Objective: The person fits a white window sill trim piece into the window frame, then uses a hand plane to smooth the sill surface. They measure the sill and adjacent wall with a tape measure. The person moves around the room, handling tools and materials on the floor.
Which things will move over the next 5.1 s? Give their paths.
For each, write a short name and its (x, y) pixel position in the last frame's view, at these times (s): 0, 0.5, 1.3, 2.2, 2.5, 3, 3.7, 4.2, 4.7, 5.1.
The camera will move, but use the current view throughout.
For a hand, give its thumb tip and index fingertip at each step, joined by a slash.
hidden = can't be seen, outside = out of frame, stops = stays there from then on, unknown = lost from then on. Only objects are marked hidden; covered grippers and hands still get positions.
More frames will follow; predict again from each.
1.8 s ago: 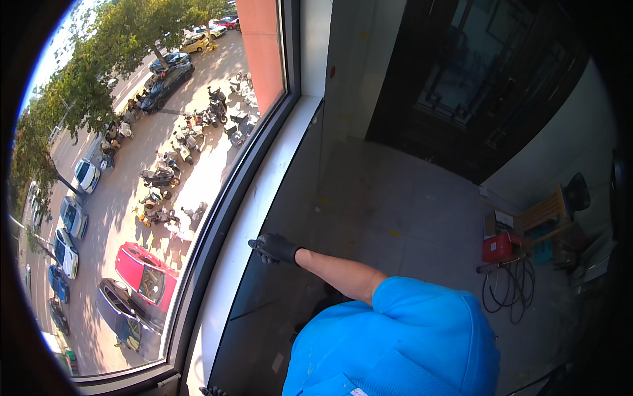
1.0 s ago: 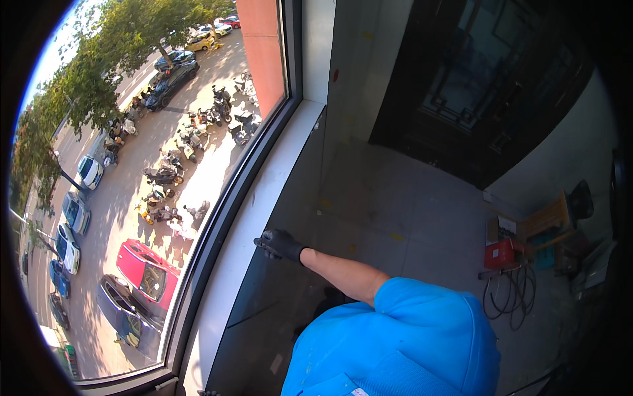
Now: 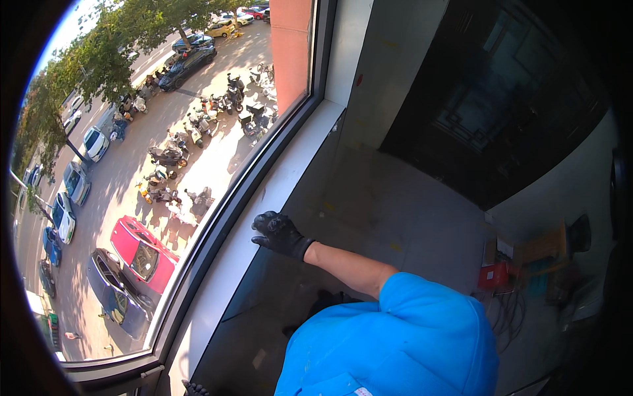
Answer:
long white window sill trim piece: (211, 307) (223, 312) (194, 354) (189, 364) (190, 353) (197, 350) (209, 315) (205, 315) (197, 318) (192, 325)
left hand: (180, 367)/(192, 376) (196, 378)/(212, 384) outside outside outside outside (198, 381)/(178, 372) (216, 337)/(205, 320) (199, 352)/(188, 340) (234, 263)/(228, 251)
right hand: (255, 240)/(257, 226) (267, 265)/(256, 253) (226, 330)/(207, 324) (224, 333)/(207, 330) (220, 338)/(203, 333) (218, 342)/(204, 338) (223, 354)/(202, 336) (260, 265)/(248, 255) (243, 252)/(239, 232) (269, 211)/(267, 200)

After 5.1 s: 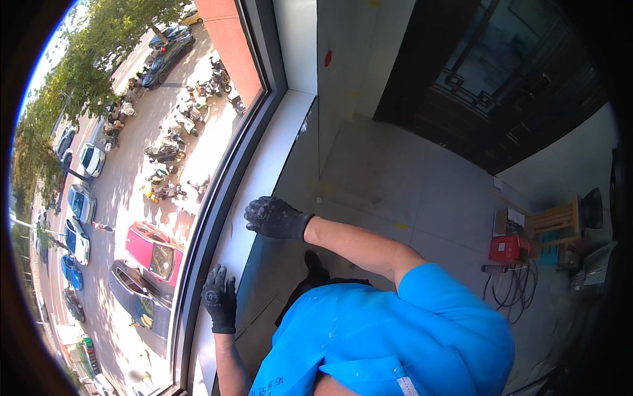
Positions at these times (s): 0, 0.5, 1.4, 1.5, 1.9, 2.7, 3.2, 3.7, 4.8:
long white window sill trim piece: (206, 342) (214, 298) (219, 270) (219, 271) (215, 284) (222, 285) (223, 281) (227, 288) (223, 305)
left hand: (231, 280)/(223, 270) (275, 180)/(273, 163) (265, 189)/(268, 166) (266, 191)/(267, 169) (268, 188)/(269, 166) (265, 184)/(266, 164) (264, 185)/(265, 164) (275, 156)/(282, 138) (267, 201)/(264, 184)
right hand: (252, 226)/(249, 214) (296, 136)/(291, 126) (285, 143)/(281, 136) (285, 144)/(283, 139) (288, 142)/(287, 140) (345, 155)/(338, 151) (421, 220)/(421, 221) (413, 196)/(410, 198) (392, 172)/(386, 167)

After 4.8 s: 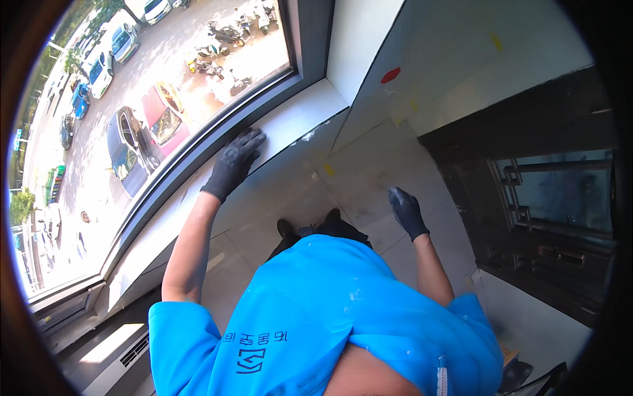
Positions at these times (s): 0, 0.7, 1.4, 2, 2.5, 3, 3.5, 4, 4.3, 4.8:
long white window sill trim piece: (163, 228) (170, 232) (175, 228) (160, 236) (153, 254) (156, 246) (140, 260) (124, 289) (114, 298) (112, 303)
left hand: (256, 154)/(263, 137) (250, 188)/(248, 165) (263, 200)/(251, 160) (263, 201)/(249, 159) (234, 229)/(209, 193) (161, 264)/(140, 249) (147, 278)/(131, 267) (116, 293)/(105, 295) stops
right hand: (395, 202)/(393, 193) (326, 124)/(330, 111) (337, 105)/(350, 86) (334, 112)/(345, 95) (289, 153)/(282, 135) (226, 201)/(215, 183) (171, 248)/(157, 237) (169, 249)/(164, 233) (142, 276)/(139, 262) (137, 291)/(129, 278)

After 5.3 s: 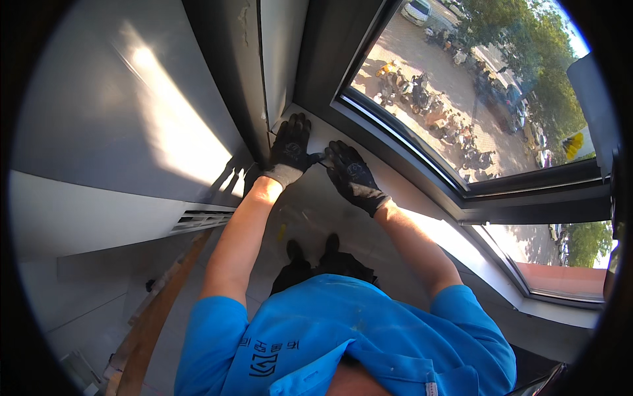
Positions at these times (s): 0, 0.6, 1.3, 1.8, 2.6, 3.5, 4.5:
long white window sill trim piece: (460, 247) (460, 243) (474, 251) (469, 254) (478, 281) stops
left hand: (322, 153)/(308, 118) (319, 146)/(309, 113) (309, 144)/(298, 117) (443, 295)/(443, 271) (328, 363)/(328, 364) (330, 387)/(330, 384) (337, 393)/(339, 390)
right hand: (331, 174)/(330, 150) (350, 205)/(353, 171) (422, 261)/(436, 234) (445, 268)/(460, 245) (422, 321)/(421, 311) (413, 315)/(411, 315) (342, 341)/(342, 340)

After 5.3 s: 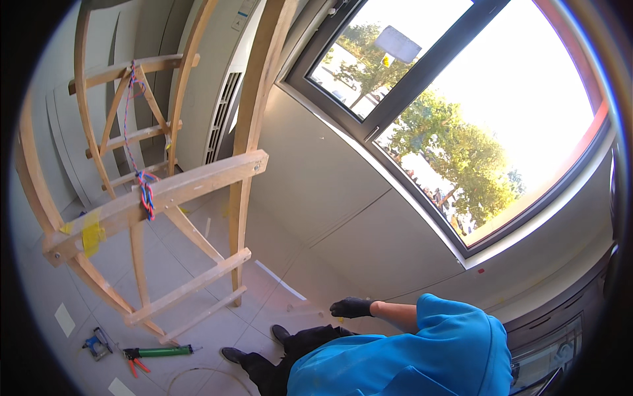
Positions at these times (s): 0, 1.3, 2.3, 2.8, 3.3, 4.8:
long white window sill trim piece: (394, 178) (388, 171) (377, 146) (373, 146) (380, 142) (376, 193)
left hand: outside (296, 132)/(288, 121) (280, 104)/(273, 92) (278, 107)/(273, 95) (286, 110)/(279, 96) (324, 135)/(313, 119)
right hand: (332, 314)/(331, 312) (339, 151)/(335, 142) (338, 159)/(332, 151) (329, 148)/(323, 142) (304, 124)/(299, 117) (410, 220)/(411, 214)

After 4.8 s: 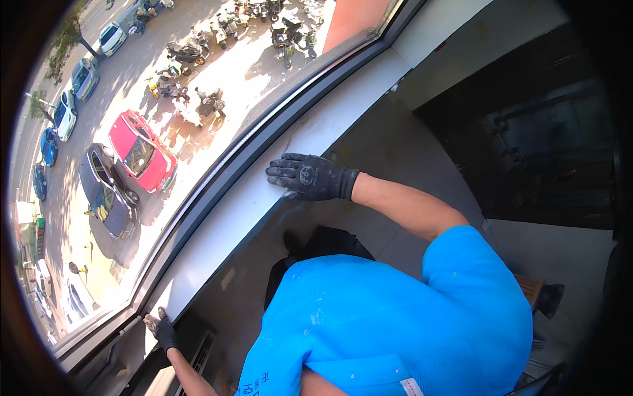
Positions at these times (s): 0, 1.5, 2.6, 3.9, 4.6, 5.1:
long white window sill trim piece: (223, 230) (244, 192) (180, 264) (149, 258) stops
left hand: (160, 306)/(145, 316) (199, 252)/(169, 256) (199, 230)/(186, 222) (393, 335)/(395, 328) (426, 333)/(426, 330) (422, 344)/(421, 340)
right hand: (286, 196)/(272, 178) (363, 73)/(366, 70) (230, 241)/(222, 222) (322, 216)/(313, 219) (315, 338)/(315, 337) outside

